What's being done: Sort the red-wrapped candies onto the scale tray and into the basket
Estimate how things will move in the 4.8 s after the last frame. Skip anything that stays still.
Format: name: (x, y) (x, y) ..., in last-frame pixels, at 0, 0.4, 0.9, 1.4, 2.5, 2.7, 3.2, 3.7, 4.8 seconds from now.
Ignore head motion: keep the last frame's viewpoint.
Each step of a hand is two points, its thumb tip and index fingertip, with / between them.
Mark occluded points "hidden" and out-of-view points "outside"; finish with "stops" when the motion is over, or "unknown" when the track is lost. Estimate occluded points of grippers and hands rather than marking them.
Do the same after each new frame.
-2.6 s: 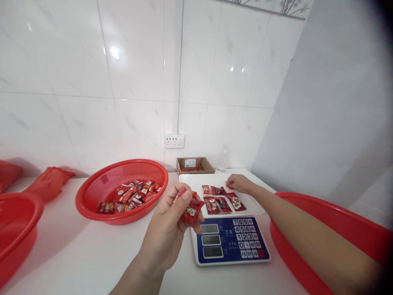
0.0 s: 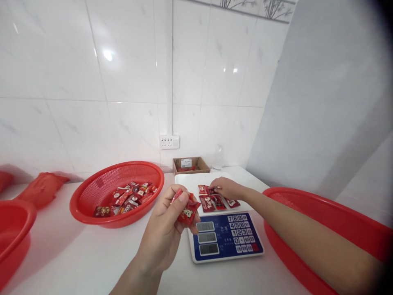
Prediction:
bunch of red-wrapped candies: (187, 210) (188, 210) (189, 211) (188, 211) (189, 211) (188, 210) (189, 211) (189, 210) (238, 237)
bright red candy packet: (220, 187) (221, 188) (220, 190) (224, 188) hidden hidden (223, 189) (223, 189) (233, 190)
left hand: (188, 191)/(187, 196) (188, 191)/(187, 197) (189, 192)/(187, 197) (189, 193)/(187, 198) (188, 192)/(187, 197) (188, 192)/(187, 197) (190, 191)/(188, 197) (189, 191)/(188, 197) (242, 239)/(253, 231)
right hand: (216, 189)/(208, 191) (222, 187)/(214, 188) (224, 190)/(215, 189) (230, 201)/(226, 201) (205, 201)/(198, 194) (208, 195)/(202, 193) (228, 188)/(220, 188) (229, 188)/(222, 190) (243, 239)/(223, 230)

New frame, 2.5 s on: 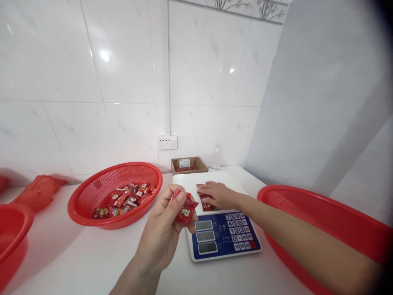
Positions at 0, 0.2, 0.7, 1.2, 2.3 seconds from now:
bunch of red-wrapped candies: (185, 209) (185, 209) (185, 209) (186, 209) (235, 234)
bright red candy packet: hidden hidden (221, 188) (221, 188) (229, 189)
left hand: (185, 191)/(184, 196) (185, 191)/(184, 196) (187, 190)/(185, 196) (186, 190)/(185, 196) (238, 236)/(249, 227)
right hand: (203, 200)/(197, 194) (206, 194)/(200, 192) (226, 187)/(218, 187) (227, 187)/(220, 189) (239, 236)/(220, 228)

